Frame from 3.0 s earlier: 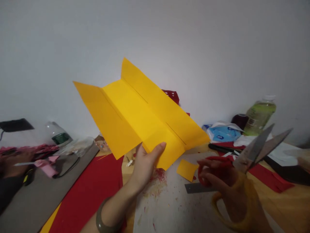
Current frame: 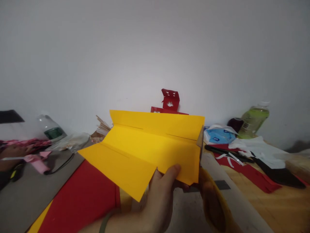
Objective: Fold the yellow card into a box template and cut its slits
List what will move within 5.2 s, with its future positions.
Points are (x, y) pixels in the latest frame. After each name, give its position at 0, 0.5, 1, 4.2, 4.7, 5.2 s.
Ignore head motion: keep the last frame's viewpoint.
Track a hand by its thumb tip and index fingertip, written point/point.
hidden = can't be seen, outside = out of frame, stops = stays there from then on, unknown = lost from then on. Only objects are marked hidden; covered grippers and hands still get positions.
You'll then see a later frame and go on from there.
large creased yellow card: (148, 148) (148, 148) (147, 150) (159, 113) stops
scissors with red and yellow handles: hidden (202, 169) (202, 170) (197, 176) stops
left hand: (179, 163)/(180, 165) (177, 163)/(179, 166) (180, 165)/(183, 167) (162, 139)/(163, 141) stops

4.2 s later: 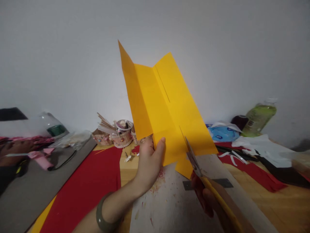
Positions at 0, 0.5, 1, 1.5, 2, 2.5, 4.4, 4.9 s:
large creased yellow card: (161, 110) (160, 109) (160, 109) (160, 109) (159, 110) (158, 117) hidden (168, 113)
right hand: (197, 186)/(196, 194) (197, 185)/(197, 195) (191, 184)/(199, 195) (190, 185)/(199, 195) (192, 185)/(200, 193) (192, 184)/(197, 193) (192, 184)/(198, 193) (196, 182)/(199, 195)

